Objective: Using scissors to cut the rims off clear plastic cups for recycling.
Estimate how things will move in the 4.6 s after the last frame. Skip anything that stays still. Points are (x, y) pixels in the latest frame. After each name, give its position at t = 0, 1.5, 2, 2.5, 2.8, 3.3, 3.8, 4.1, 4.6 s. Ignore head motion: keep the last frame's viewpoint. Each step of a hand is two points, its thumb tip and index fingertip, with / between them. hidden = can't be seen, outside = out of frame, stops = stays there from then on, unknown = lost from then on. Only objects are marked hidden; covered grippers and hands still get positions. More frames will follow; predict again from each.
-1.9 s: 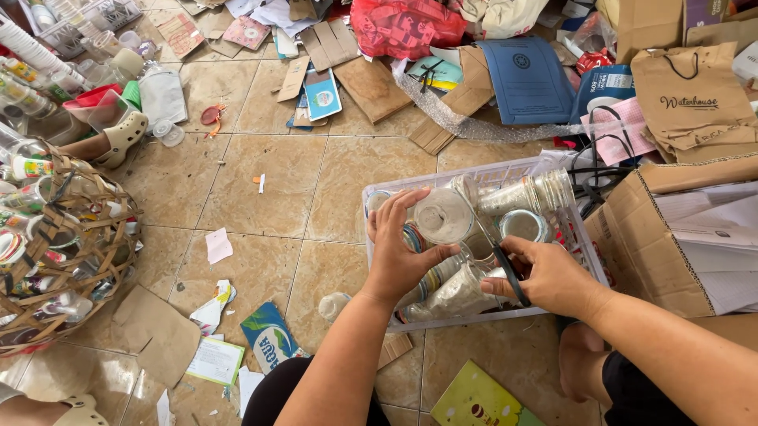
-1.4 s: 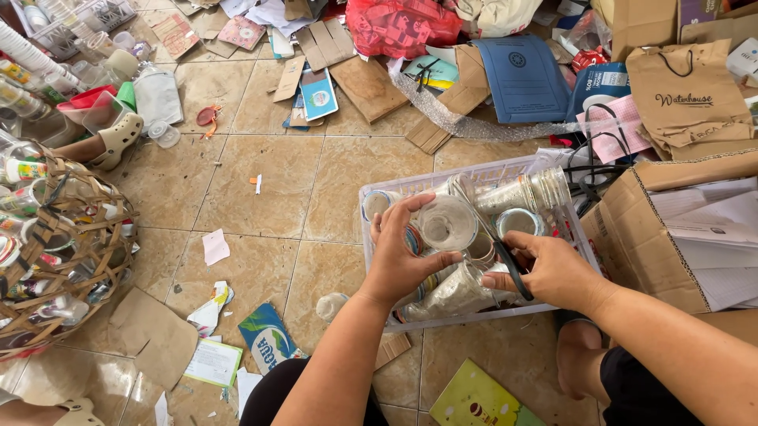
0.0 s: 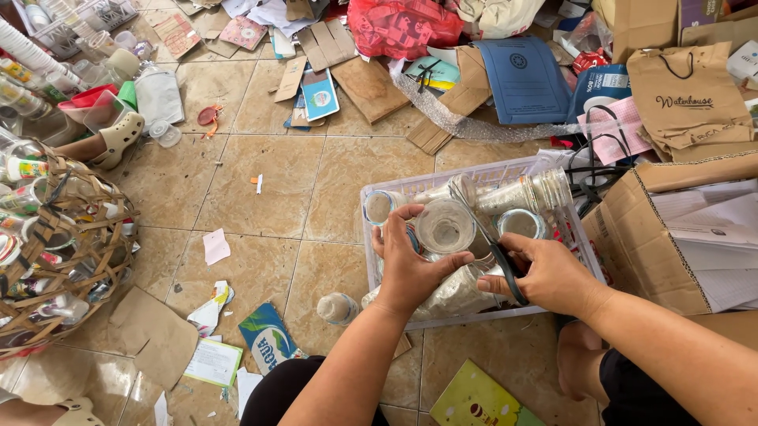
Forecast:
clear plastic cup: (445, 227) (444, 234) (441, 238) (441, 239) (440, 239) (440, 238) (441, 237) (438, 239) (434, 239)
left hand: (478, 258)/(425, 211) (469, 269)/(430, 212) (458, 271)/(433, 207) (452, 271)/(432, 212) (452, 272)/(431, 210) (450, 273)/(430, 210) (453, 272)/(431, 213) (447, 273)/(430, 210) (436, 274)/(419, 212)
right hand: (475, 282)/(494, 268) (478, 288)/(497, 274) (484, 293)/(502, 271) (483, 301)/(504, 269) (481, 298)/(502, 265) (483, 297)/(504, 271) (482, 294)/(504, 271) (480, 297)/(502, 272) (492, 292)/(506, 271)

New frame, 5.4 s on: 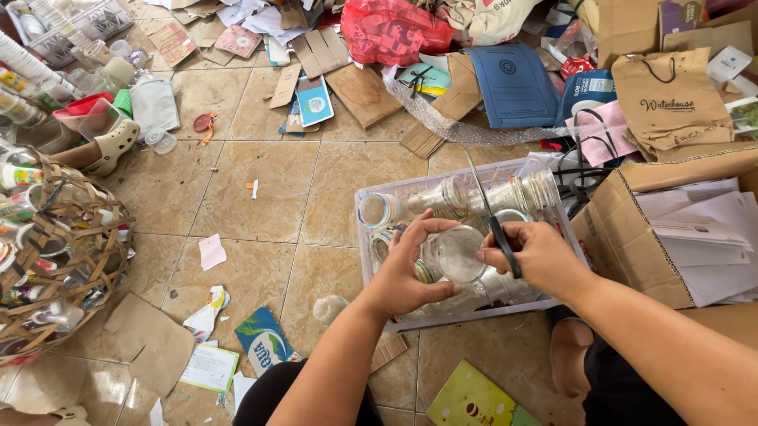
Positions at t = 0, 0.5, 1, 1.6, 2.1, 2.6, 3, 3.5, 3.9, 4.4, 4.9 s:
black-handled scissors: (493, 221) (487, 216) (470, 254) (486, 246) (461, 278) (498, 239) (547, 202) (523, 218) (548, 203) (519, 202) (489, 205)
clear plastic cup: (454, 254) (437, 254) (327, 299) (342, 306) (341, 313) stops
clear plastic cup: (510, 220) (510, 220) (510, 220) (510, 220) (510, 220) (510, 220) (510, 220) (510, 220) (510, 220) (510, 220) (486, 241)
short stack of blue-rimmed cups: (510, 221) (510, 221) (510, 221) (510, 221) (510, 221) (510, 221) (510, 221) (510, 221) (510, 221) (510, 221) (486, 245)
left hand: (463, 291)/(454, 226) (415, 272)/(413, 237) (313, 304)/(306, 280) (325, 309)/(326, 299) (483, 298)/(466, 280) (446, 238)/(426, 221) (403, 256)/(388, 255) (402, 253)/(398, 255) (403, 254)/(396, 256) (462, 258)/(445, 241) (502, 265)/(471, 224)
right hand: (482, 258)/(487, 250) (472, 244)/(480, 245) (464, 304)/(484, 277) (474, 288)/(504, 273) (462, 318)/(456, 278) (506, 267)/(501, 245) (538, 234)/(543, 231) (524, 244)/(524, 236) (552, 231)/(555, 222) (532, 226)/(535, 214) (497, 238)/(500, 221)

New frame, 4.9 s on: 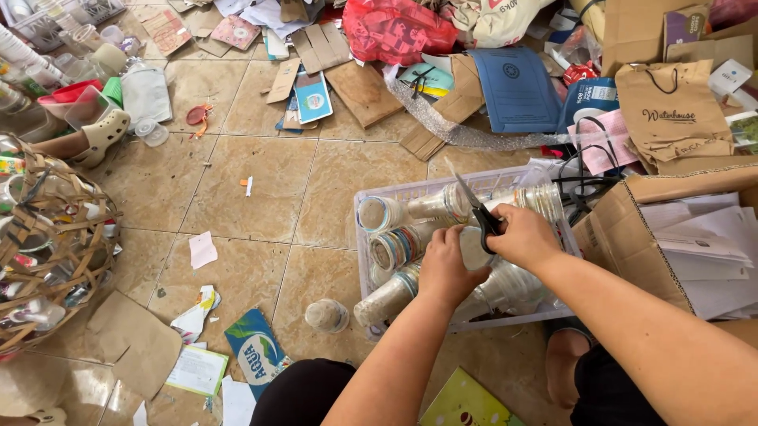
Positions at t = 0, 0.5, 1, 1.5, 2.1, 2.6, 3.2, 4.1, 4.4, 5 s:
black-handled scissors: (478, 209) (486, 217) (480, 218) (491, 212) (503, 198) (493, 291) (490, 286) (490, 285) (489, 284) (496, 282)
clear plastic cup: (474, 247) (467, 248) (468, 250) (459, 239) (466, 241) (442, 261) stops
left hand: (489, 271)/(459, 228) (478, 273)/(451, 237) (476, 268)/(448, 243) (475, 256)/(445, 225) (487, 264)/(452, 201) (472, 275)/(421, 229) (473, 279)/(420, 241) (477, 279)/(417, 247) (474, 279)/(417, 247) (471, 279)/(423, 242)
right hand: (485, 243)/(489, 226) (483, 252)/(486, 234) (486, 250)/(487, 236) (494, 243)/(495, 232) (481, 238)/(488, 218) (497, 333)/(495, 324) (491, 336)/(497, 318) (488, 331)/(488, 312) (491, 333)/(491, 312) (499, 331)/(497, 313)

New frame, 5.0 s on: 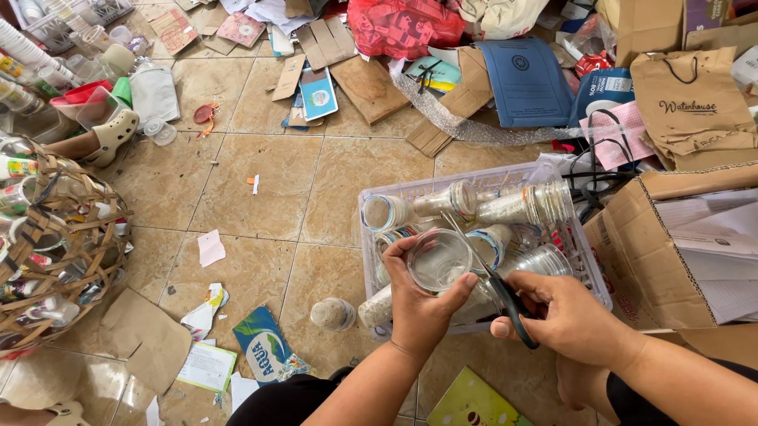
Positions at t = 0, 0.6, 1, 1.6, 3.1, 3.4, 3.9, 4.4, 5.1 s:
left hand: (469, 279)/(419, 241) (472, 286)/(427, 239) (473, 287)/(430, 238) (466, 293)/(432, 235) (468, 289)/(437, 230) (468, 297)/(443, 235) (465, 303)/(431, 231) (462, 297)/(429, 236) (461, 279)/(425, 216)
right hand: (499, 332)/(497, 314) (510, 328)/(502, 305) (516, 324)/(517, 312) (514, 322)/(518, 317) (506, 322)/(511, 314) (506, 320)/(514, 314) (508, 328)/(520, 321) (507, 329)/(517, 320) (488, 324)/(497, 312)

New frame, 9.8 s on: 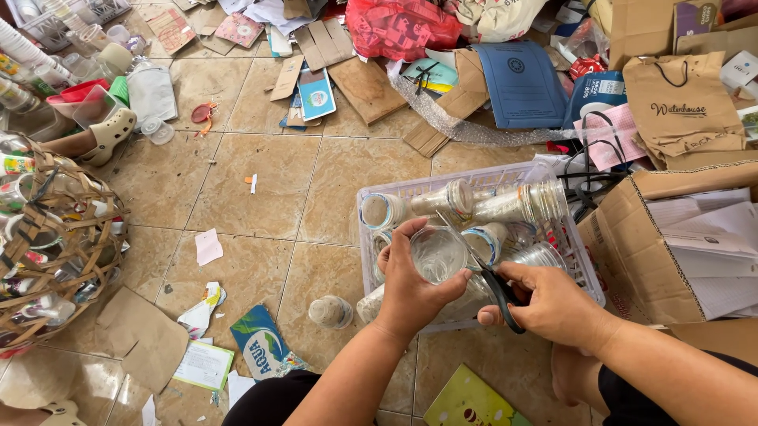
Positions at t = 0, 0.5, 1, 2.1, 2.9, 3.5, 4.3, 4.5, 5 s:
left hand: (465, 278)/(430, 223) (462, 279)/(428, 222) (459, 288)/(426, 219) (454, 284)/(422, 220) (467, 280)/(423, 220) (453, 291)/(415, 223) (463, 279)/(424, 221) stops

